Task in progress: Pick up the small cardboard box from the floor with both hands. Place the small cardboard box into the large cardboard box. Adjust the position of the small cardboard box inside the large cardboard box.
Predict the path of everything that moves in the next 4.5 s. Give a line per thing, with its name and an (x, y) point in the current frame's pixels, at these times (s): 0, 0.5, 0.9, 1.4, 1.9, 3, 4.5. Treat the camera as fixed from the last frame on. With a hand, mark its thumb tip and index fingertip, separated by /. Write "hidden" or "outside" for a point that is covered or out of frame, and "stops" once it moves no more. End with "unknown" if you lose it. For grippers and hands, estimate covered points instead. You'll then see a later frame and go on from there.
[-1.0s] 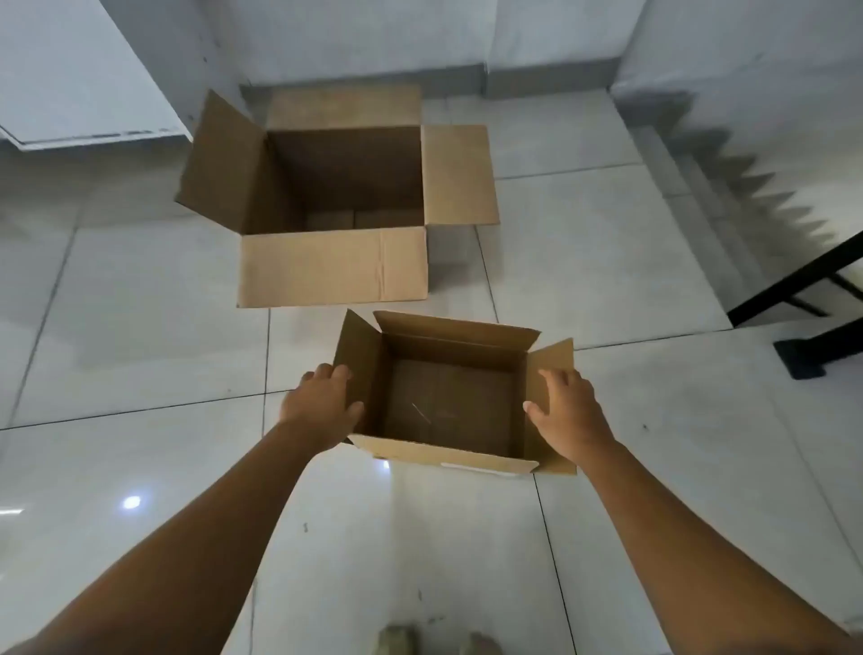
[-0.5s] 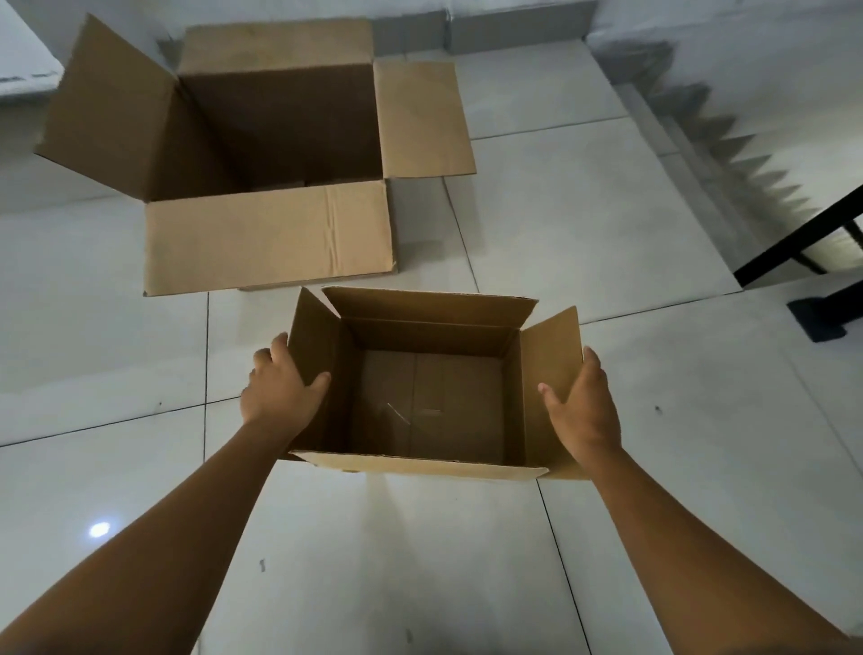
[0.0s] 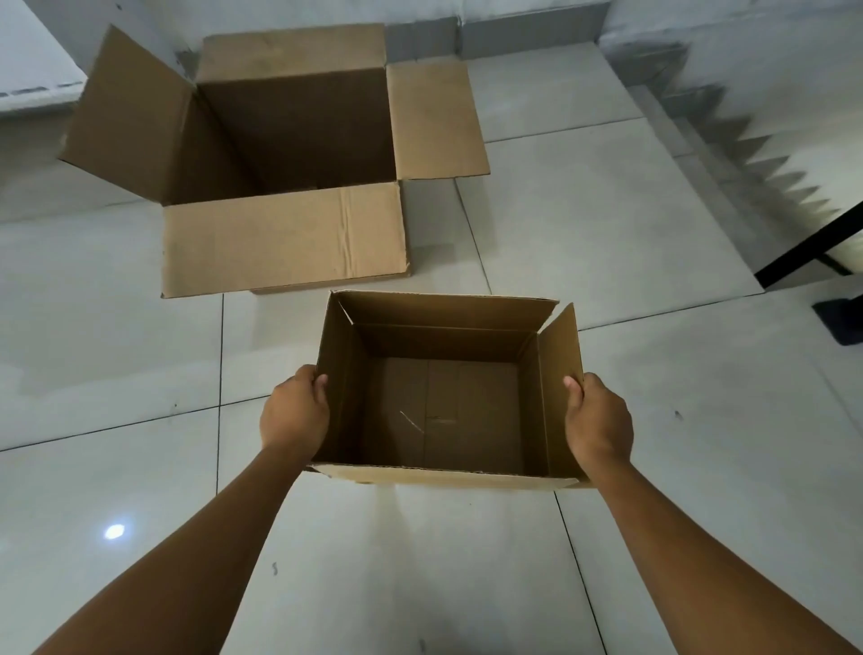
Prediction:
small cardboard box: (445, 392) (490, 335) (469, 64) outside outside (261, 62) (274, 131)
large cardboard box: (290, 159) (290, 159) (290, 159) (290, 159) (290, 159) (290, 159) (301, 177)
left hand: (318, 372)/(314, 377) (257, 286)/(260, 305) outside/(79, 19) outside outside (121, 47)/(130, 73) (224, 203)/(179, 188)
right hand: (573, 377)/(577, 390) (706, 295)/(701, 333) outside/(810, 78) outside outside (380, 31)/(385, 56) (320, 184)/(375, 153)

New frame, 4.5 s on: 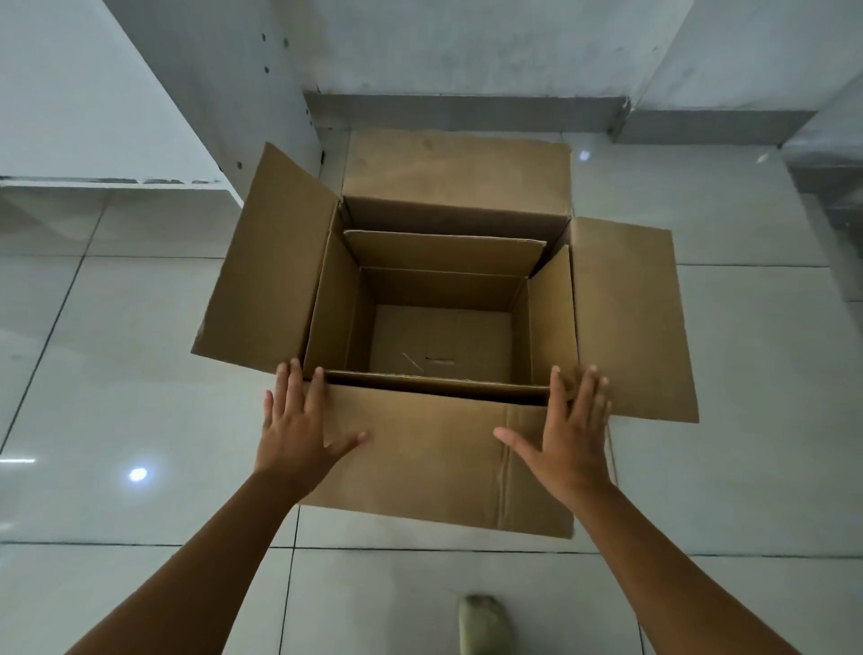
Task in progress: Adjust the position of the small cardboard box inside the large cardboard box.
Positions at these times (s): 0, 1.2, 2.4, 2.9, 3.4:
small cardboard box: (442, 319) (431, 173) (430, 152) (428, 154) (372, 135)
large cardboard box: (445, 338) (445, 161) (423, 177) (420, 186) (358, 163)
left hand: (375, 426)/(317, 366) (374, 248)/(327, 207) (317, 191)/(298, 180) (309, 189)/(308, 181) (312, 175)/(274, 156)
right hand: (498, 427)/(558, 367) (481, 238)/(525, 214) (488, 212)/(529, 181) (481, 214)/(525, 179) (419, 192)/(463, 157)

